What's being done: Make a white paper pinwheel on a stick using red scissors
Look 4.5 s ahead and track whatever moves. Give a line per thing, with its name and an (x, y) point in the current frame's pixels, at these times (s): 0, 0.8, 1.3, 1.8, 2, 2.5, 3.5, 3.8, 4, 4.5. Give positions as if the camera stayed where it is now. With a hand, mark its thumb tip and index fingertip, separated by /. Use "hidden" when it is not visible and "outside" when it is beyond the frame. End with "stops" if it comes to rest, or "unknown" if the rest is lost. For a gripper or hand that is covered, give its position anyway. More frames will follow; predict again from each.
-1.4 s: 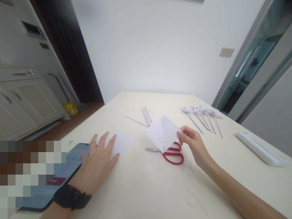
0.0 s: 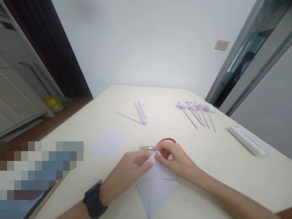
white paper square with diagonal cuts: (154, 181) (152, 183) (154, 189) (158, 192) (155, 193) (153, 198) (150, 198) stops
left hand: (153, 161)/(157, 166) (147, 158)/(147, 172) (147, 160)/(149, 172) (152, 167)/(152, 180) (149, 167)/(150, 182) (146, 167)/(149, 177) (147, 173)/(149, 182) (147, 174)/(149, 183) (147, 175)/(148, 184) (147, 175)/(146, 186)
right hand: (158, 157)/(157, 157) (151, 157)/(150, 158) (154, 162)/(152, 158) (156, 166)/(152, 166) (154, 168)/(150, 169) (156, 167)/(147, 169) (152, 171)/(151, 172) stops

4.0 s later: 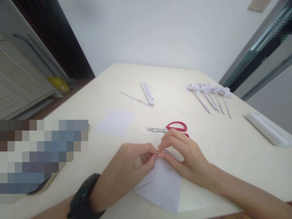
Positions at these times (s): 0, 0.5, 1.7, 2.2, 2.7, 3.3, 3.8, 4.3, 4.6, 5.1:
white paper square with diagonal cuts: (161, 179) (161, 180) (163, 169) (168, 158) (169, 156) (169, 158) (171, 162) (173, 160) (173, 158) (172, 146)
left hand: (157, 156)/(158, 165) (157, 156)/(156, 167) (159, 150)/(158, 154) (161, 152)/(159, 153) (163, 157)/(160, 154) (164, 158)/(158, 157) (162, 161)/(157, 164) (159, 153)/(153, 157) (157, 147)/(150, 152) (154, 144)/(149, 148)
right hand: (162, 154)/(161, 154) (163, 154)/(162, 156) (165, 153)/(165, 154) (163, 154)/(164, 155) (163, 155)/(164, 156) (164, 161)/(166, 160) (166, 164)/(168, 162) (178, 141)/(176, 138) (175, 134)/(173, 124) (176, 126)/(175, 132)

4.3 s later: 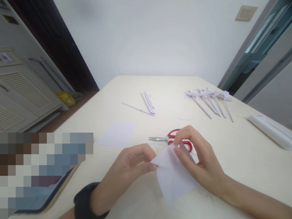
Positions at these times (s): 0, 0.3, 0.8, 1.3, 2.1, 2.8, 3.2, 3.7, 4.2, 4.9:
white paper square with diagonal cuts: (174, 171) (175, 169) (173, 156) (173, 160) (165, 166) (167, 178) (166, 179) (167, 181) (165, 187) (164, 190)
left hand: (160, 165)/(155, 170) (158, 159)/(152, 164) (156, 155)/(151, 159) (152, 149)/(152, 158) (148, 142)/(151, 158) (161, 160)/(161, 158) (162, 157)/(161, 165) (162, 159)/(165, 166) (160, 162)/(161, 171) (161, 161)/(160, 174)
right hand: (179, 151)/(177, 148) (176, 144)/(173, 134) (176, 135)/(176, 141) (176, 136)/(176, 141) (170, 148)/(172, 151) (166, 157)/(169, 154) (165, 159)/(165, 158) (166, 157)/(165, 157) (169, 161)/(162, 164) (169, 159)/(162, 161)

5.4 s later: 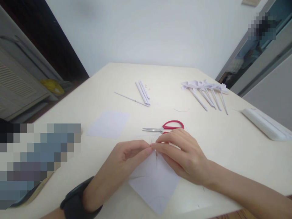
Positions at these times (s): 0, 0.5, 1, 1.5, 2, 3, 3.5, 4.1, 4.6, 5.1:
white paper square with diagonal cuts: (155, 177) (156, 184) (152, 183) (152, 183) (152, 181) (162, 182) (160, 185) (162, 189) (165, 195) (168, 197)
left hand: (153, 151)/(154, 161) (155, 154)/(157, 163) (155, 154)/(157, 165) (155, 155)/(156, 164) (154, 155)/(156, 163) (158, 164)/(155, 167) (156, 168)/(151, 171) (155, 170)/(148, 174) (156, 173)/(151, 176) (157, 171)/(151, 174)
right hand: (164, 150)/(155, 148) (157, 151)/(159, 153) (156, 155)/(158, 154) (157, 153)/(157, 154) (160, 152)/(159, 153) (161, 164)/(156, 162) (159, 168)/(155, 166) (155, 175)/(160, 154) (157, 173)/(160, 156) (159, 173)/(159, 156)

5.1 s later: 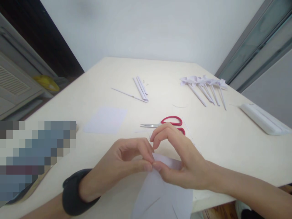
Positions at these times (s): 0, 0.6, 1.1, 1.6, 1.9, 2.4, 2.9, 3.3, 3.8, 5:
white paper square with diagonal cuts: (165, 192) (164, 180) (157, 148) (182, 202) (181, 199) (159, 178) (160, 172) (157, 167) (157, 173) (158, 174)
left hand: (154, 166)/(149, 169) (152, 155)/(146, 161) (138, 135)/(135, 143) (159, 173)/(163, 163) (163, 207)/(179, 197) (150, 165)/(155, 166) (148, 156)/(152, 145) (149, 153)/(153, 151) (152, 148)/(152, 154) (151, 148)/(151, 154)
right hand: (156, 168)/(156, 151) (157, 156)/(156, 142) (165, 127)/(164, 125) (161, 139)/(159, 140) (161, 138)/(159, 139) (169, 151)/(165, 147) (164, 144)/(163, 144) (160, 143)/(159, 144) (159, 150)/(153, 150) (164, 148)/(151, 150)

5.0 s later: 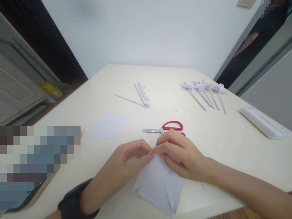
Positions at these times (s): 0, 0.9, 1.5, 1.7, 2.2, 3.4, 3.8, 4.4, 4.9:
white paper square with diagonal cuts: (160, 180) (162, 180) (161, 174) (157, 180) (155, 186) (158, 185) (167, 179) (166, 181) (169, 185)
left hand: (153, 154)/(153, 159) (151, 159)/(156, 164) (153, 157)/(155, 160) (152, 157)/(153, 159) (152, 156)/(153, 156) (157, 164)/(153, 154) (158, 163)/(153, 157) (156, 167)/(153, 159) (160, 175)/(155, 164)
right hand: (166, 153)/(153, 156) (158, 157)/(158, 155) (157, 156)/(158, 155) (157, 157)/(158, 156) (158, 156)/(158, 158) (161, 163)/(158, 167) (159, 163)/(157, 163) (156, 170)/(158, 159) (158, 176)/(164, 168)

